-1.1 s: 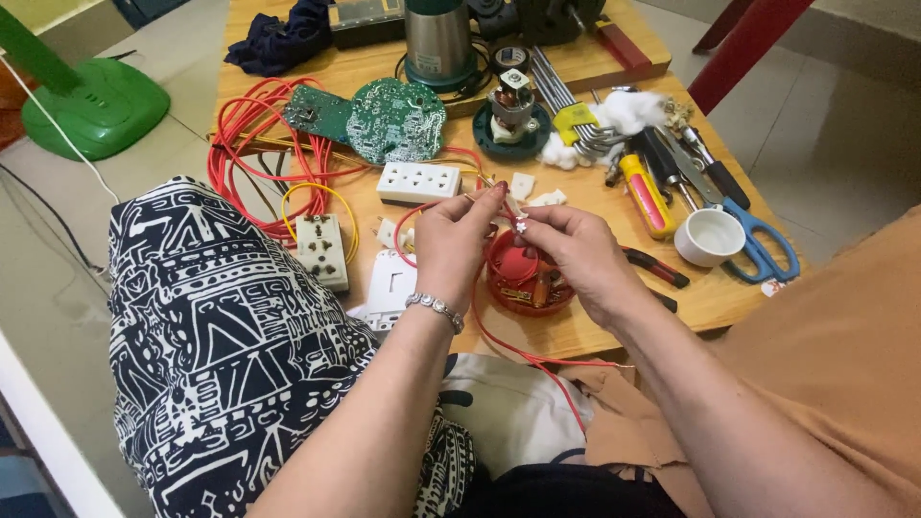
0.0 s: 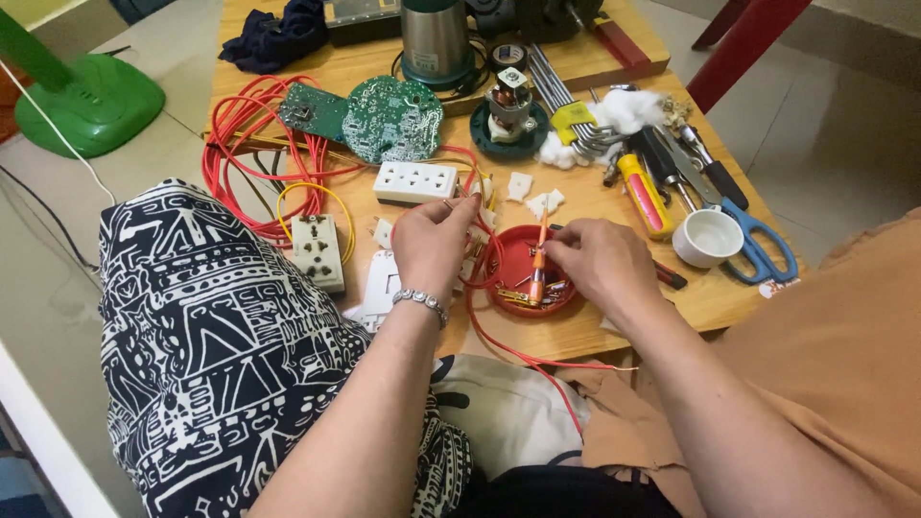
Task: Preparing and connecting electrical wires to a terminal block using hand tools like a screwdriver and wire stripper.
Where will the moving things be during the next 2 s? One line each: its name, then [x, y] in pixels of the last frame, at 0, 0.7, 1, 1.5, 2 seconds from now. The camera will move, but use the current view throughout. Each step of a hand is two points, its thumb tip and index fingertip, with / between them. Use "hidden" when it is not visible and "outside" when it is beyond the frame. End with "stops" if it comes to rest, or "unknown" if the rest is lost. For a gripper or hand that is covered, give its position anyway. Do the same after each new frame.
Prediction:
small orange screwdriver: [538, 263] [516, 262] stops
right hand: [550, 250]/[555, 247] [572, 283]/[570, 280] [569, 267]/[560, 261] [560, 275]/[554, 270] [555, 269]/[549, 265]

